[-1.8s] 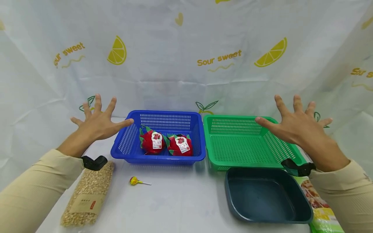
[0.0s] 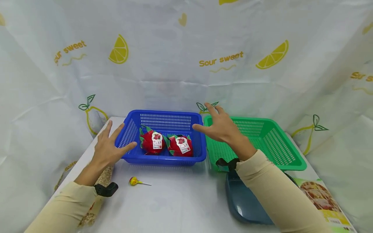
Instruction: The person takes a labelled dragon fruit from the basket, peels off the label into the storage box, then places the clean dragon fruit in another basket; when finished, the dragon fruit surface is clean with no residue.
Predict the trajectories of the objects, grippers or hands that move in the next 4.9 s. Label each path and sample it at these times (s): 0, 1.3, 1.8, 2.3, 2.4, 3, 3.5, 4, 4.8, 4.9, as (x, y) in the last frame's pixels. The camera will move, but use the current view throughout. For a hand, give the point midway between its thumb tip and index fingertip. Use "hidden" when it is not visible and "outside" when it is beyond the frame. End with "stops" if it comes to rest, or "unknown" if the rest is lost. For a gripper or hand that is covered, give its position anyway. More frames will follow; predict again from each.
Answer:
red dragon fruit: (180, 146) (180, 146) (179, 147) (179, 145) (180, 145) (184, 136) (190, 146) (191, 175) (185, 199) (184, 198)
white fruit label sticker: (182, 145) (182, 145) (180, 142) (181, 143) (181, 143) (187, 133) (197, 144) (201, 173) (195, 197) (194, 195)
left hand: (131, 134) (133, 144) unknown
right hand: (204, 114) (179, 132) (180, 140) (182, 140) (182, 140) (188, 131) (194, 141) (196, 170) (190, 194) (190, 192)

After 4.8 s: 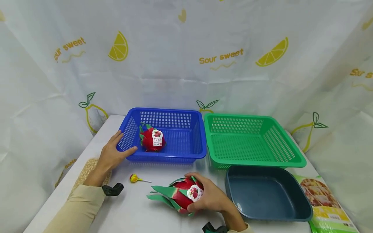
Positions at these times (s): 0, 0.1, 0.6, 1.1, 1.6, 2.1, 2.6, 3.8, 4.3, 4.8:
white fruit label sticker: (195, 193) (194, 191) (192, 189) (192, 189) (192, 189) (191, 189) (192, 189) (193, 190) (197, 189) (206, 175)
left hand: (131, 139) (132, 139) (158, 161) (180, 181) (187, 191) (189, 193) stops
right hand: (190, 191) (191, 189) (192, 186) (192, 187) (193, 184) (201, 171) (194, 166) (191, 185) (197, 184) (211, 165)

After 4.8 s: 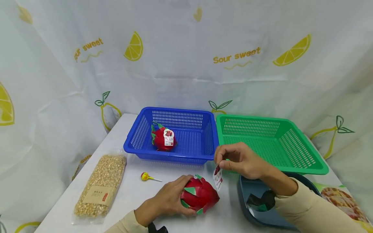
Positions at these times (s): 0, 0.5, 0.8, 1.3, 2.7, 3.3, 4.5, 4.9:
red dragon fruit: (199, 195) (198, 195) (198, 195) (198, 195) (197, 195) (198, 195) (224, 157) (257, 136)
white fruit label sticker: (217, 177) (257, 185) (260, 198) (252, 196) stops
left hand: (200, 195) (200, 194) (199, 195) (199, 195) (200, 195) (200, 195) (223, 156) (256, 133)
right hand: (223, 168) (261, 175) (265, 189) (260, 193) (316, 152) (320, 161) (319, 166) (319, 166)

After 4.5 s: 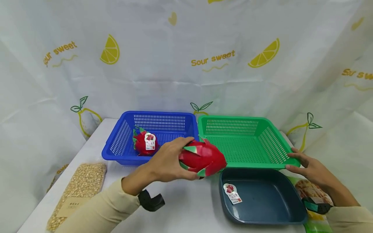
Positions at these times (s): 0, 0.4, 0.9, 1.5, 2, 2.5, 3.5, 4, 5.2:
red dragon fruit: (202, 158) (233, 136) (250, 139) (259, 152) (264, 155) (261, 155) stops
left hand: (202, 157) (234, 133) (253, 137) (262, 149) (267, 152) (272, 144) (219, 119) (179, 125) (121, 145)

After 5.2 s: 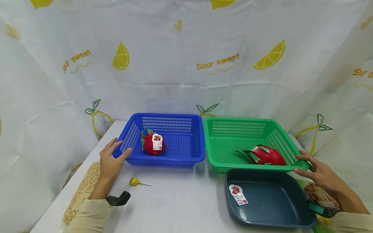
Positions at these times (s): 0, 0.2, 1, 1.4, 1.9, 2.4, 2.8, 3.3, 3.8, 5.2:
red dragon fruit: (153, 143) (153, 143) (153, 143) (153, 143) (153, 143) (153, 143) (152, 144) (153, 144) (157, 138) (180, 185)
white fruit label sticker: (157, 142) (157, 142) (157, 142) (157, 142) (157, 142) (157, 142) (158, 142) (157, 141) (162, 134) (194, 182)
right hand: (301, 163) (302, 161) (262, 126) (212, 116) (175, 122) (162, 132) (160, 140) (158, 143) (162, 136) (189, 183)

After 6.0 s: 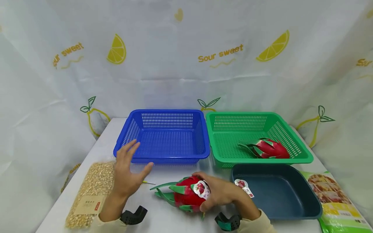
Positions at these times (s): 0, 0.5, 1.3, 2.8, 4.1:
red dragon fruit: (191, 194) (192, 193) (196, 193) (198, 190) (200, 188)
white fruit label sticker: (202, 190) (201, 190) (203, 189) (211, 186) (263, 189)
left hand: (149, 154) (193, 186) (200, 192) (200, 188) (202, 187)
right hand: (199, 192) (199, 191) (208, 179) (216, 181) (271, 189)

